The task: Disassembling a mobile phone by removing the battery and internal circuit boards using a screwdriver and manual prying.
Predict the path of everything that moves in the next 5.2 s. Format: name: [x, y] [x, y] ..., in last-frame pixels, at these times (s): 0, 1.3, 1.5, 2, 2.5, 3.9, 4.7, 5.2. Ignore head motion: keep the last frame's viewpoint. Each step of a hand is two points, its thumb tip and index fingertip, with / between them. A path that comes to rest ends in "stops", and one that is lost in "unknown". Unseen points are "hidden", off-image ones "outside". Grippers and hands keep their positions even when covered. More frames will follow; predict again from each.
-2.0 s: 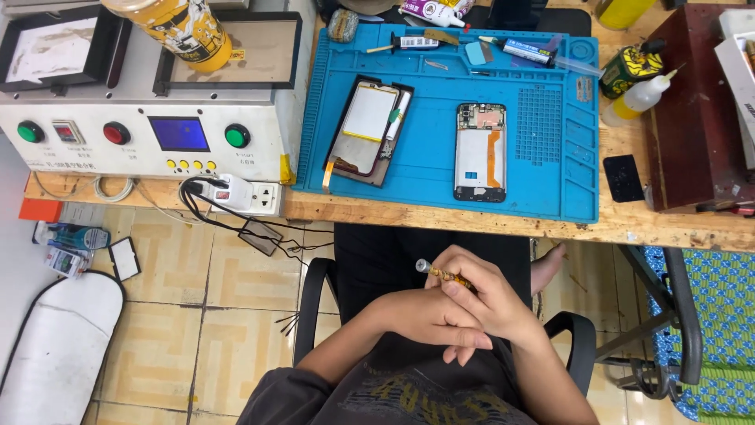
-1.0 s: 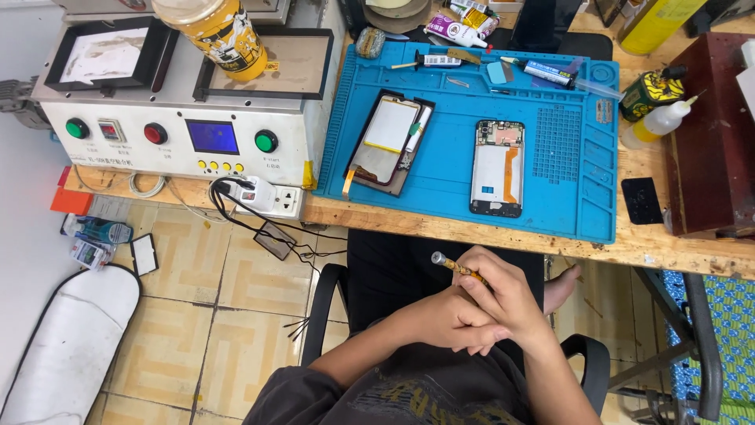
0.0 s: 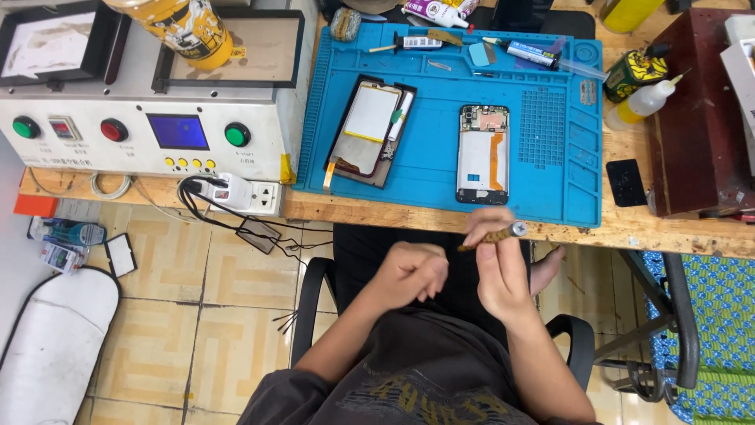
yellow patterned precision screwdriver: [493, 236] [474, 185] [502, 213] [524, 228] [521, 226] [560, 164] [540, 175] [539, 175]
left hand: [449, 266]/[436, 300] [430, 231]/[415, 220] [462, 233]/[434, 207] [463, 241]/[454, 228] [461, 239]/[455, 232] [490, 188]/[478, 173] stops
right hand: [484, 242]/[463, 244] [460, 189]/[477, 168] [484, 217]/[528, 171] [502, 234]/[582, 188] [498, 232]/[587, 183] [533, 181]/[591, 141] [530, 194]/[561, 161] [527, 188]/[560, 161]

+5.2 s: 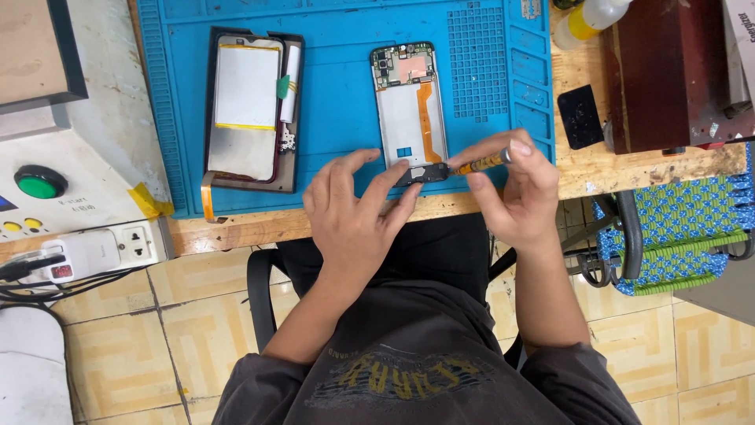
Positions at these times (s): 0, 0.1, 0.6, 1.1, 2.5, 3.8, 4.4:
yellow patterned precision screwdriver: [481, 164] [480, 165] [472, 169] [465, 156] [273, 144] [489, 183] [501, 194]
left hand: [421, 178]/[403, 164] [420, 178]/[403, 164] [389, 199]/[380, 175] [247, 183]/[204, 154] [319, 250]/[316, 242] [424, 236]/[411, 224] [426, 244]/[415, 237]
right hand: [468, 175]/[507, 153] [461, 181]/[507, 154] [452, 183]/[499, 157] [443, 171]/[478, 140] [267, 174]/[271, 105] [462, 208]/[562, 140] [467, 223]/[583, 149]

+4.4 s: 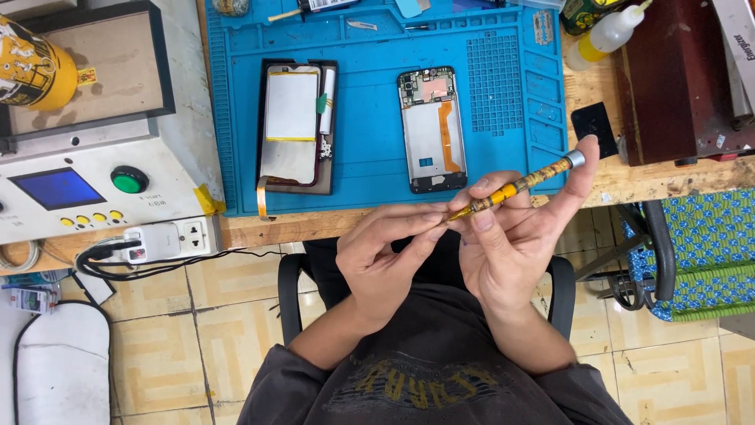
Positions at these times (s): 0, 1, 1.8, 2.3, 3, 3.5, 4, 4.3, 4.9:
yellow patterned precision screwdriver: [513, 189] [590, 143] [513, 147] [506, 149] [486, 154] [493, 159] [491, 158] [490, 159] [485, 160]
left hand: [445, 229]/[436, 221] [451, 225]/[449, 218] [449, 209]/[455, 208] [451, 209]/[456, 206] [462, 221]/[457, 212] [457, 221]/[459, 213] [433, 194]/[440, 189] [437, 201]/[443, 199] [436, 197]/[437, 197]
right hand: [481, 212]/[589, 150] [560, 143]/[679, 125] [490, 159]/[551, 127] [484, 163]/[538, 128] [471, 168]/[497, 138] [477, 166]/[505, 139] [475, 166]/[502, 139] [473, 169]/[504, 140] [466, 166]/[499, 139]

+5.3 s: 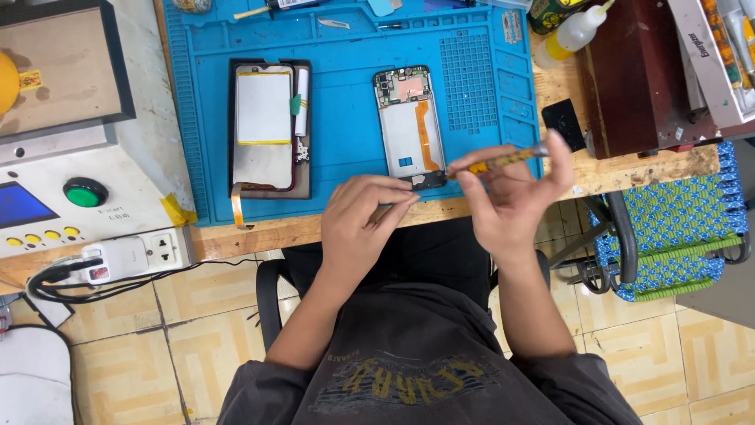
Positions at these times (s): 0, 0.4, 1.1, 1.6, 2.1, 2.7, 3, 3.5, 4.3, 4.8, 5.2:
yellow patterned precision screwdriver: [495, 163] [471, 171] [462, 214] [466, 213] [463, 208] [462, 193] [416, 147] [413, 156] [409, 162] [409, 161] [414, 158]
left hand: [415, 198]/[412, 197] [412, 196]/[409, 194] [415, 227]/[411, 222] [415, 217]/[410, 213] [412, 218]/[407, 213] [405, 218]/[392, 200] [399, 208]/[395, 190] [394, 203]/[395, 185] stops
right hand: [461, 171]/[533, 130] [440, 180]/[520, 138] [436, 222]/[505, 191] [436, 219]/[516, 189] [435, 215]/[514, 175] [433, 200]/[510, 168] [402, 164]/[436, 120] [401, 169]/[433, 118] [396, 174]/[423, 125] [394, 172]/[423, 129] [397, 168]/[433, 124]

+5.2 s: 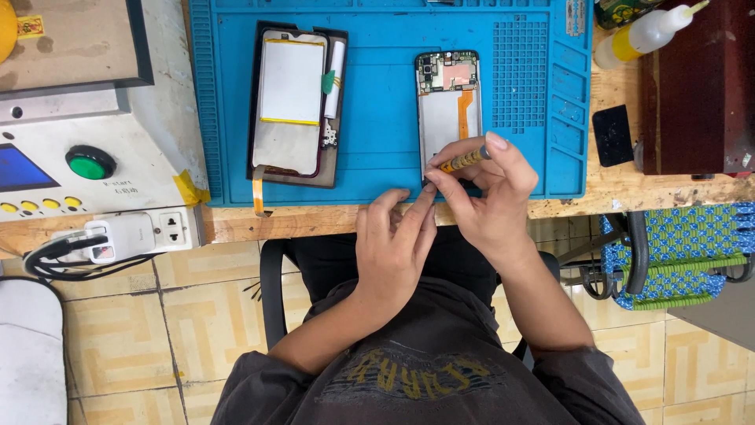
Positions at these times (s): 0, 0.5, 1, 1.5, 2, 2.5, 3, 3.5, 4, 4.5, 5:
yellow patterned precision screwdriver: [461, 161] [459, 167] [462, 165] [454, 171] [450, 168] [442, 168] [449, 166] [454, 161] [483, 124] [468, 161] [457, 156]
left hand: [427, 205]/[433, 189] [427, 205]/[431, 191] [427, 206]/[432, 189] [427, 209]/[431, 195] [427, 208]/[431, 194] [428, 209]/[431, 194] [427, 206]/[432, 190] [427, 204]/[432, 187] [429, 190]/[438, 179] stops
right hand: [437, 168]/[494, 127] [435, 173]/[492, 136] [438, 171]/[497, 136] [428, 177]/[479, 144] [432, 176]/[467, 144] [427, 179]/[451, 141] [434, 171]/[464, 137] [443, 168]/[484, 131] [469, 145]/[517, 95] [501, 160]/[442, 153] [438, 174]/[482, 140]

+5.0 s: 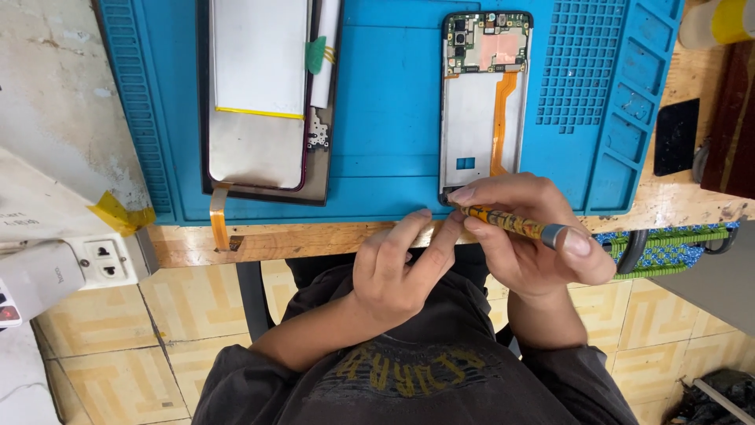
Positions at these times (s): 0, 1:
right hand: [467, 222]/[570, 236] [487, 244]/[551, 236]

